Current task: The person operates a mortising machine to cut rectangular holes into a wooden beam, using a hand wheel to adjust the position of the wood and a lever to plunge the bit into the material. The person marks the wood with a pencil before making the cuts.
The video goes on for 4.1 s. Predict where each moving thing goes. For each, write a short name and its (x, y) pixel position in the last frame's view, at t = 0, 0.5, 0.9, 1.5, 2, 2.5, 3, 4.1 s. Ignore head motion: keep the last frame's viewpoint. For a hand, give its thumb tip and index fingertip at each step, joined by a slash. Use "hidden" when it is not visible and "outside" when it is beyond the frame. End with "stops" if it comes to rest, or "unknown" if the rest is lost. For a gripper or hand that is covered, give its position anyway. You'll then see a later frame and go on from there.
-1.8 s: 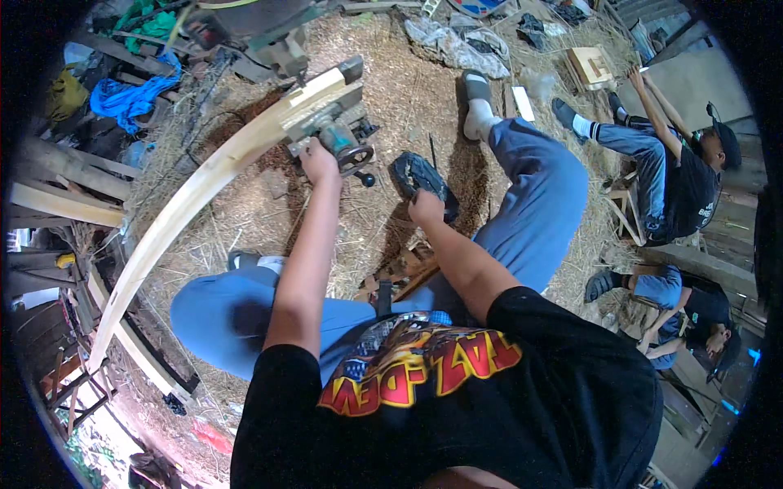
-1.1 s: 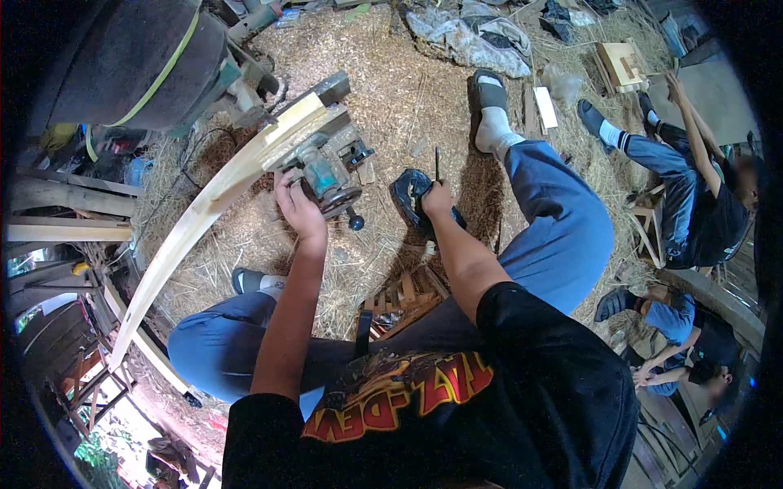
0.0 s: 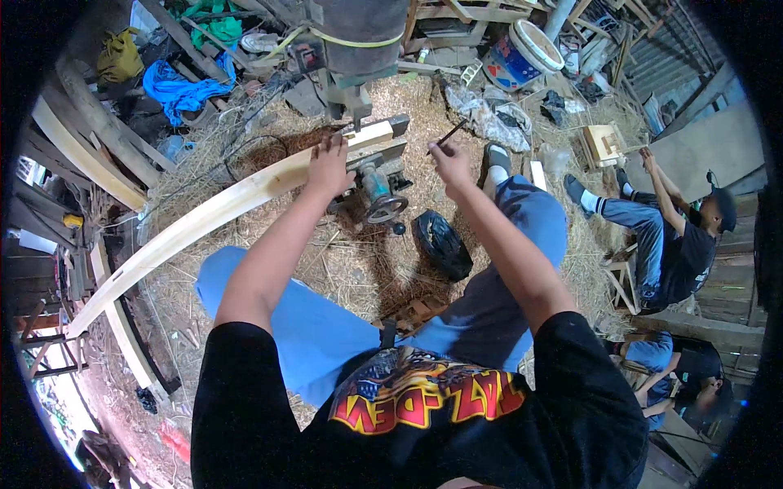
dark pencil: (448, 136) (407, 145) (382, 139) (375, 139) stops
left hand: (352, 165)/(347, 142) (317, 186)/(314, 176) (325, 194)/(315, 185) (326, 194)/(312, 187) (327, 195)/(314, 186) (327, 193)/(312, 184) (327, 195)/(313, 188) (326, 197)/(315, 174)
right hand: (431, 145)/(429, 150) (388, 146)/(387, 149) (372, 141)/(376, 141) stops

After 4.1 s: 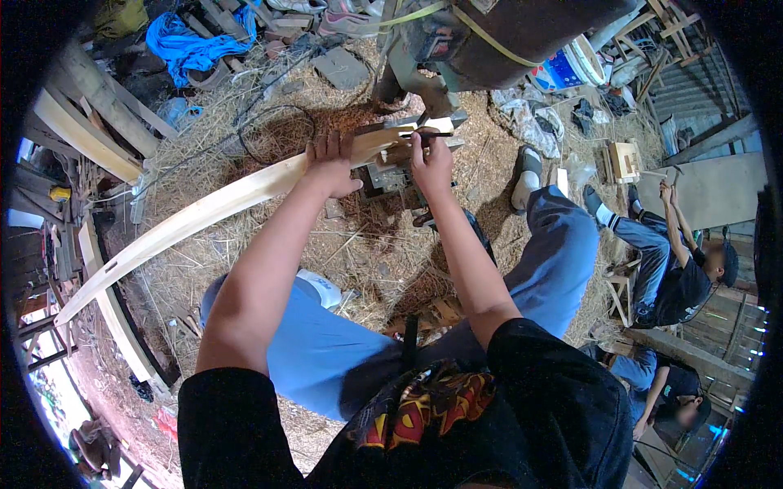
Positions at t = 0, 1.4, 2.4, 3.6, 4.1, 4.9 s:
dark pencil: (427, 134) (421, 139) (443, 130) (469, 123) (460, 122) (451, 125)
left hand: (357, 187)/(343, 157) (357, 179)/(343, 140) (354, 160)/(348, 136) (360, 165)/(348, 135) stops
right hand: (416, 136)/(421, 137) (414, 140)/(417, 137) (430, 131)/(434, 134) (454, 121)/(452, 122) (448, 124)/(449, 125) (439, 134)/(441, 129)

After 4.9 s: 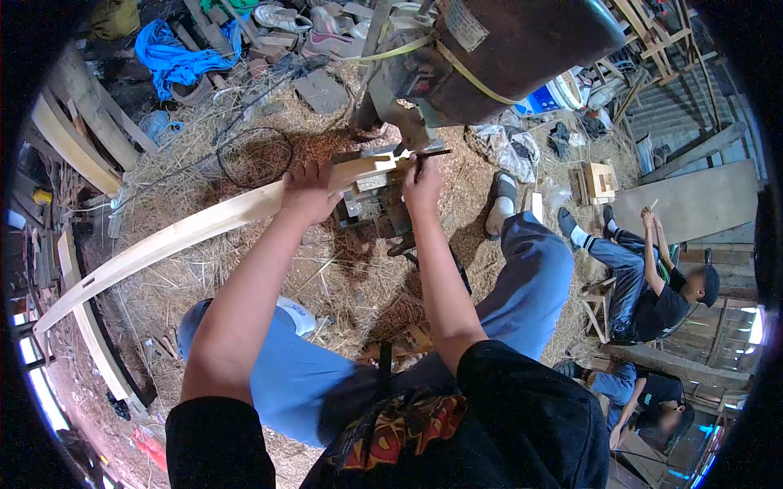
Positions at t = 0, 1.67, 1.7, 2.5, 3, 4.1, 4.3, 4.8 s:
dark pencil: (428, 154) (417, 171) (413, 173) (413, 176) (408, 178) (405, 172) (407, 172) (418, 171)
right hand: (416, 162)/(418, 157) (405, 168)/(408, 165) (403, 168)/(406, 166) (403, 169)/(407, 167) (396, 170)/(400, 170) (393, 176)/(395, 168) (391, 176)/(393, 168) (402, 165)/(404, 164)

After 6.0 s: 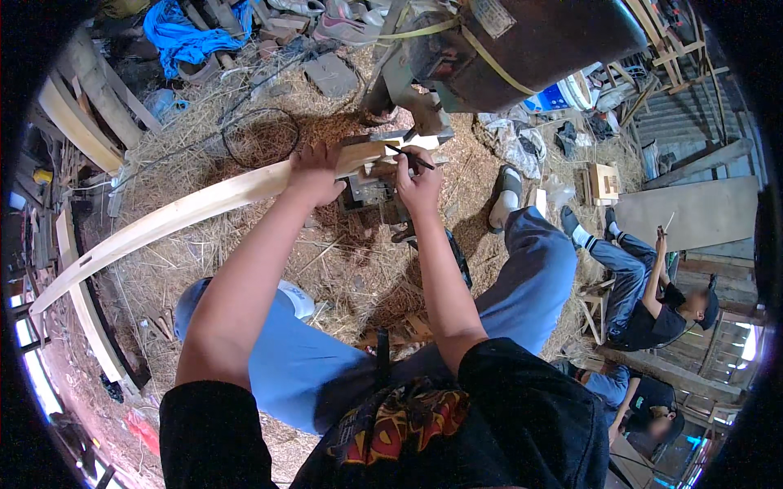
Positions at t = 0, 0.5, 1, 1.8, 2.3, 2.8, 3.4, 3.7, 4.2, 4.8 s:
dark pencil: (411, 158) (409, 158) (409, 158) (427, 156) (429, 156) (423, 157) (428, 156) (440, 155) (438, 154) (427, 156)
right hand: (402, 156)/(404, 152) (400, 156)/(402, 153) (401, 157)/(403, 153) (414, 154)/(415, 150) (419, 153)/(420, 150) (422, 154)/(422, 152) (426, 151)/(427, 149) (429, 152)/(430, 149) (429, 151)/(430, 148) (420, 155)/(421, 151)

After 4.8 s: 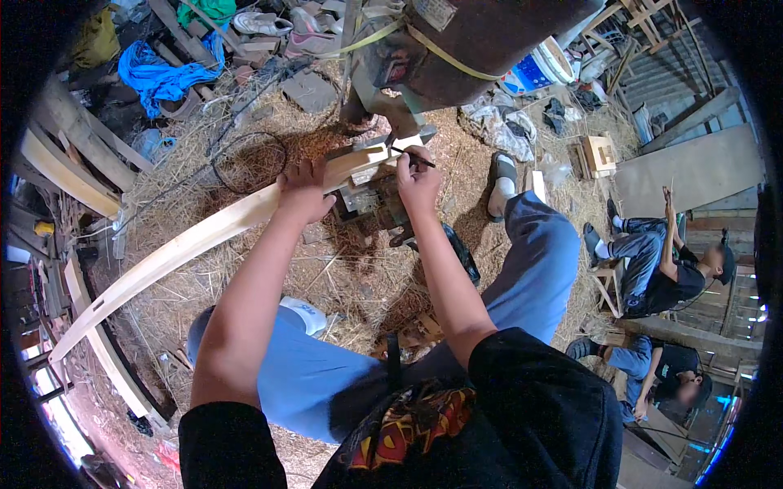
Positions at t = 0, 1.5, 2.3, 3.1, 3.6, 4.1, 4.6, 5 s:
dark pencil: (414, 156) (404, 165) (393, 165) (420, 158) (402, 163) (396, 162) (411, 163) (403, 165)
right hand: (406, 157)/(407, 152) (397, 160)/(398, 156) (386, 166)/(388, 161) (412, 156)/(413, 155) (390, 162)/(391, 160) (387, 163)/(389, 161) (396, 162)/(398, 159) (399, 159)/(401, 156)

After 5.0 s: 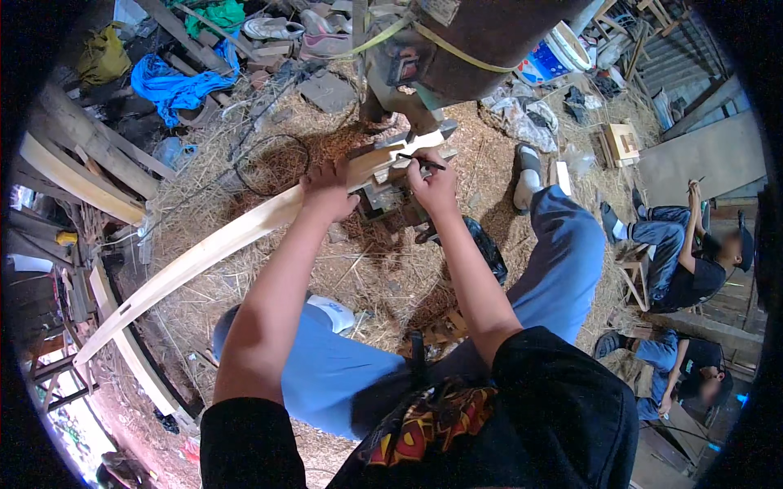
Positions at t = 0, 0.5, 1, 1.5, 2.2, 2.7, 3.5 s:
dark pencil: (422, 161) (435, 156) (441, 153) (443, 152) (488, 177) (455, 213) (458, 231)
left hand: (352, 199)/(338, 158) (351, 200)/(337, 158) (350, 200)/(337, 158) (350, 200)/(337, 158) (346, 199)/(333, 156) (340, 201)/(324, 157) (418, 221)/(400, 217)
right hand: (418, 156)/(420, 153) (425, 156)/(427, 152) (428, 152)/(429, 151) (433, 150)/(435, 150) (477, 172)/(480, 177) (446, 199)/(453, 193) (449, 179)/(447, 183)

